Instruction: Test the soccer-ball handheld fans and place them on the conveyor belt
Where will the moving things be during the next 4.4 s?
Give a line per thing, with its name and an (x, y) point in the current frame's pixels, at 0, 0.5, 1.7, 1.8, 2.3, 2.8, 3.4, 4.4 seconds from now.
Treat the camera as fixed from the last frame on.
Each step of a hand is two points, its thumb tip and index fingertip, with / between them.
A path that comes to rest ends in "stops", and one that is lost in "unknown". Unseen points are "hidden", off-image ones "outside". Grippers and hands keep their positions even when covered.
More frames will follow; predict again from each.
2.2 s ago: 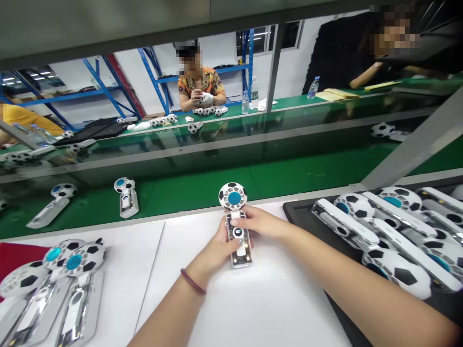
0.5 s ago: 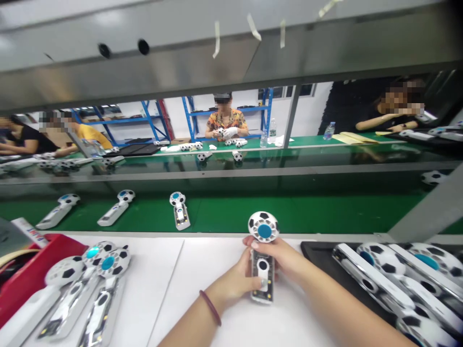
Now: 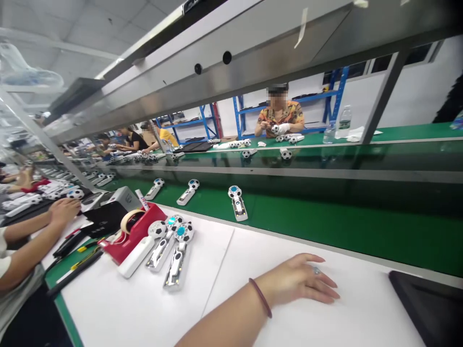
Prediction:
white soccer-ball handheld fan: (237, 202) (237, 202) (340, 239) (348, 239) (330, 252) stops
left hand: (322, 274)/(323, 262) (323, 273)/(325, 267) (321, 274)/(330, 286) (333, 286)/(340, 289) (326, 267)/(312, 242) (325, 270)/(312, 243) (320, 265)/(310, 244) (324, 275)/(308, 241)

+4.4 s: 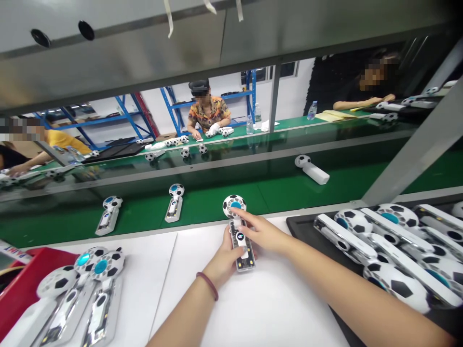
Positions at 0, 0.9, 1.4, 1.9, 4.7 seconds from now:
white soccer-ball handheld fan: (239, 232) (249, 232) (287, 223) (406, 196) hidden
white soccer-ball handheld fan: (174, 202) (174, 202) (174, 202) (174, 202) (241, 188)
left hand: (248, 246)/(238, 222) (253, 254)/(243, 221) (247, 243)/(252, 238) (245, 235)/(246, 232) (250, 204)/(253, 203)
right hand: (240, 228)/(229, 210) (242, 232)/(234, 224) unknown

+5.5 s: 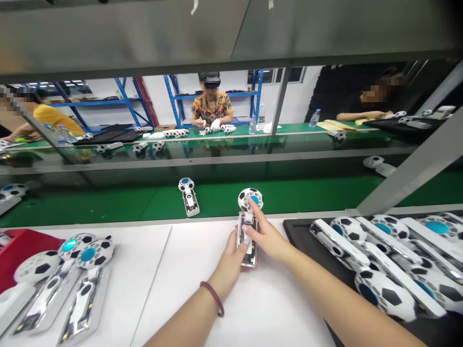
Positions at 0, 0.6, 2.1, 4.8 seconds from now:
white soccer-ball handheld fan: (248, 227) (247, 239) (250, 241) (234, 186)
white soccer-ball handheld fan: (189, 196) (189, 196) (189, 196) (245, 201)
right hand: (244, 226)/(245, 200) (245, 230)/(234, 215) (246, 226)/(258, 197) (249, 213)/(256, 194)

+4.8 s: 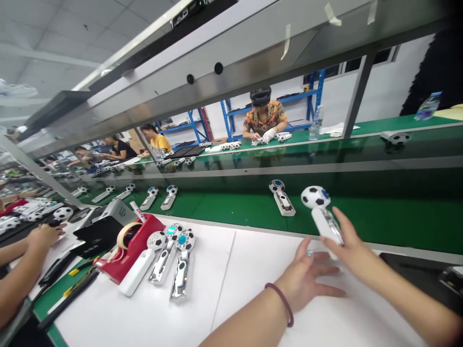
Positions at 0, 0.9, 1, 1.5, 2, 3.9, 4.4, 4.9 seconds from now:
white soccer-ball handheld fan: (323, 216) (343, 265) (342, 267) (349, 265) (353, 265) hidden hidden (325, 186)
left hand: (315, 257)/(315, 240) (345, 282)/(335, 257) (349, 291)/(336, 258) (349, 288)/(337, 259) (347, 290)/(336, 259) (347, 291)/(348, 270) (342, 293)/(339, 263) (342, 286)/(344, 273)
right hand: (327, 230)/(335, 210) (343, 252)/(336, 230) (341, 254)/(332, 230) (336, 255)/(328, 230) (337, 258)/(329, 230) unknown

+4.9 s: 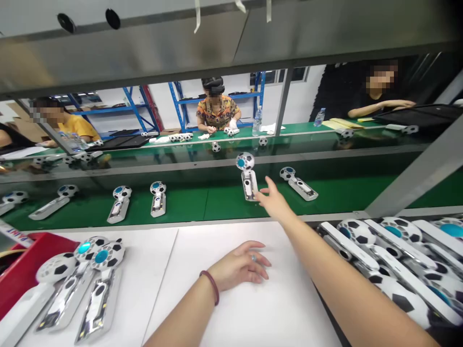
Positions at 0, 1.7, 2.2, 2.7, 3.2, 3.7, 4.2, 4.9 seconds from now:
white soccer-ball handheld fan: (247, 176) (262, 190) stops
white soccer-ball handheld fan: (119, 203) (119, 203) (119, 203) (119, 203) (162, 201) (174, 191) (176, 187) (201, 198)
white soccer-ball handheld fan: (158, 198) (158, 198) (158, 198) (158, 198) (158, 198) (186, 199) hidden hidden

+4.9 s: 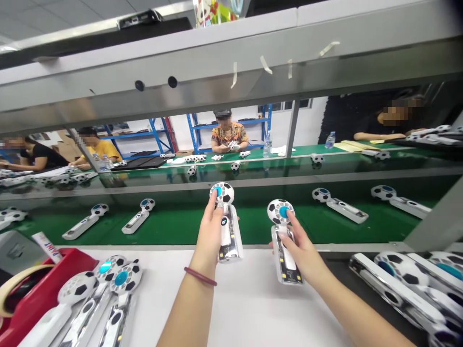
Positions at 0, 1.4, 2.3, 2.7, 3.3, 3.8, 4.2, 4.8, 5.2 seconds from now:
white soccer-ball handheld fan: (226, 221) (247, 236) (240, 232) (243, 233) (244, 234) stops
white soccer-ball handheld fan: (284, 241) (320, 238) hidden (317, 235) (328, 233) stops
left hand: (224, 204)/(214, 192) (251, 242)/(247, 236) (245, 239)/(242, 235) (250, 246)/(245, 233) (250, 248)/(246, 234) (251, 249)/(246, 231) (251, 249)/(246, 232) (251, 248)/(247, 233) (254, 249)/(247, 235)
right hand: (280, 230)/(288, 211) (274, 241)/(273, 231) (281, 241)/(287, 215) (275, 244)/(275, 233) (279, 247)/(276, 229) stops

